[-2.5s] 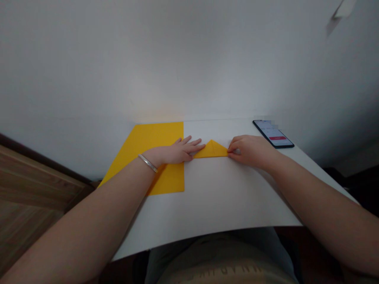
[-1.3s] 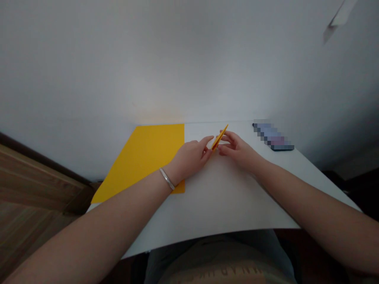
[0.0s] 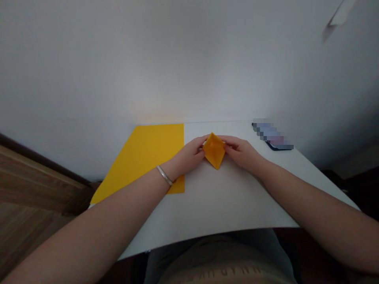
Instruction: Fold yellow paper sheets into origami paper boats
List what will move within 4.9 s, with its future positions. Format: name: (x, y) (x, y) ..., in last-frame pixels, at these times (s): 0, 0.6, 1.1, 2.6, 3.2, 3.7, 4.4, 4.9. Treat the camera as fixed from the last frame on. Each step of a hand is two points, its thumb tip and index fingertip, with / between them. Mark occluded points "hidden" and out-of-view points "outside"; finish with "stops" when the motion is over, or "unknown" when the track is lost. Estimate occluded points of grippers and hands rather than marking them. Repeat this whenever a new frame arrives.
left hand: (207, 150)/(219, 138) (204, 154)/(217, 143) (202, 160)/(215, 149) (210, 153)/(215, 146) (206, 157)/(216, 148) (205, 162)/(218, 150) (210, 161)/(213, 148) (210, 150)/(211, 135)
right hand: (224, 146)/(211, 138) (225, 151)/(216, 146) (222, 155)/(213, 156) (224, 151)/(211, 145) (227, 152)/(211, 147) (228, 152)/(213, 148) (220, 157)/(216, 148) (221, 143)/(219, 140)

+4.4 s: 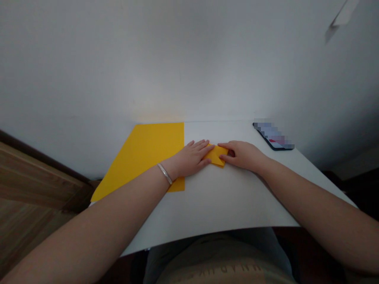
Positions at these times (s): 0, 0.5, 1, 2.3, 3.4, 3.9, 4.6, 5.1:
folded yellow paper boat: (217, 155) (221, 150) (218, 146) (217, 147) (218, 145) (219, 146) (215, 146) (213, 145)
left hand: (210, 160)/(214, 147) (211, 149)/(212, 134) (212, 147)/(213, 146) (211, 151)/(217, 144) (210, 150)/(216, 144) (212, 149)/(211, 148) (208, 148)/(205, 150) (207, 148)/(204, 148)
right hand: (220, 156)/(217, 147) (222, 142)/(219, 139) (219, 147)/(218, 146) (217, 151)/(218, 152) (220, 150)/(219, 143) (221, 149)/(220, 145) (223, 146)/(221, 146) (224, 144)/(224, 145)

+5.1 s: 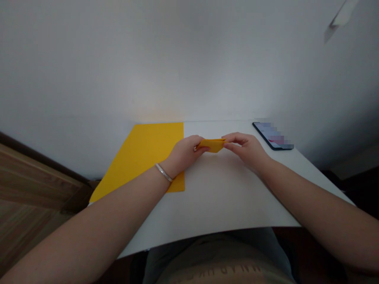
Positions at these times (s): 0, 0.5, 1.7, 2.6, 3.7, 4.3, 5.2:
left hand: (207, 148)/(204, 148) (208, 148)/(209, 149) (205, 154)/(210, 152) (212, 156)/(212, 149) (209, 154)/(207, 135) (208, 146)/(213, 133) (216, 143)/(214, 144)
right hand: (223, 144)/(223, 144) (223, 144)/(225, 137) (219, 156)/(213, 151) (218, 159)/(215, 152) (218, 154)/(219, 142) (221, 143)/(220, 142) (219, 142)/(217, 143)

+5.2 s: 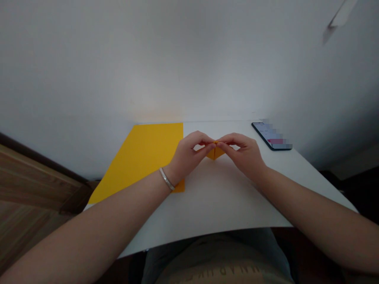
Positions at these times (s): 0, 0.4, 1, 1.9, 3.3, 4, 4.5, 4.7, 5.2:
folded yellow paper boat: (215, 151) (215, 151) (212, 146) (211, 138) (211, 153) (211, 152) (213, 152) stops
left hand: (215, 145)/(213, 146) (215, 145)/(212, 147) (197, 130)/(196, 132) (182, 125)/(179, 128) (184, 146)/(182, 147) (204, 150)/(200, 149) (209, 153)/(207, 147) (212, 156)/(208, 149) (211, 158)/(205, 151)
right hand: (218, 144)/(216, 145) (219, 144)/(217, 145) (230, 131)/(233, 132) (238, 129)/(241, 130) (235, 149)/(237, 148) (216, 153)/(217, 146) (217, 152)/(214, 144) (214, 157)/(212, 146) (212, 159)/(212, 151)

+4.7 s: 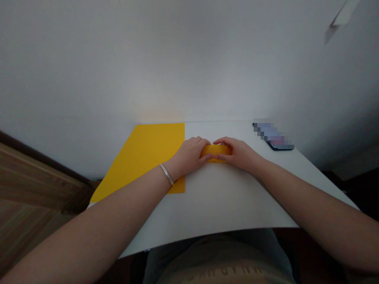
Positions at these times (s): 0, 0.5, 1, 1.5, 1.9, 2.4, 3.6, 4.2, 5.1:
folded yellow paper boat: (214, 152) (214, 154) (215, 154) (215, 156) (215, 157) (215, 158) (213, 147) (212, 148) (203, 147)
left hand: (213, 155)/(209, 148) (212, 157)/(206, 150) (210, 154)/(206, 152) (212, 159)/(207, 152) (212, 164)/(207, 152) (208, 164)/(205, 152) (202, 152)/(204, 145) (203, 146)/(208, 140) (210, 151)/(207, 131)
right hand: (215, 156)/(213, 145) (214, 158)/(214, 151) (211, 158)/(214, 151) (212, 162)/(213, 151) (214, 164)/(214, 151) (223, 165)/(220, 149) (224, 152)/(223, 151) (226, 137)/(222, 133) (215, 155)/(210, 144)

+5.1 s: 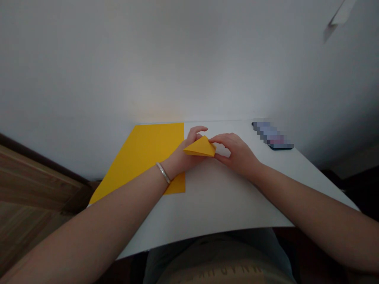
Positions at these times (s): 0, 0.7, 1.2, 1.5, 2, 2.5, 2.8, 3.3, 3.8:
folded yellow paper boat: (202, 148) (210, 140) (214, 147) (214, 148) (215, 149) (214, 151) (214, 151) (214, 149) (213, 142)
left hand: (208, 152)/(206, 132) (207, 144)/(205, 138) (212, 149)/(209, 147) (212, 150)/(207, 150) (212, 151)/(210, 149) (210, 149)/(207, 151) (214, 153)/(207, 155) (207, 150)/(202, 150) (200, 146)/(199, 144)
right hand: (214, 156)/(209, 144) (225, 140)/(221, 140) (219, 148)/(216, 148) (214, 151)/(216, 151) (215, 150)/(217, 152) (216, 149)/(219, 153) (218, 152)/(219, 154) (224, 146)/(224, 149) (225, 142)/(227, 145)

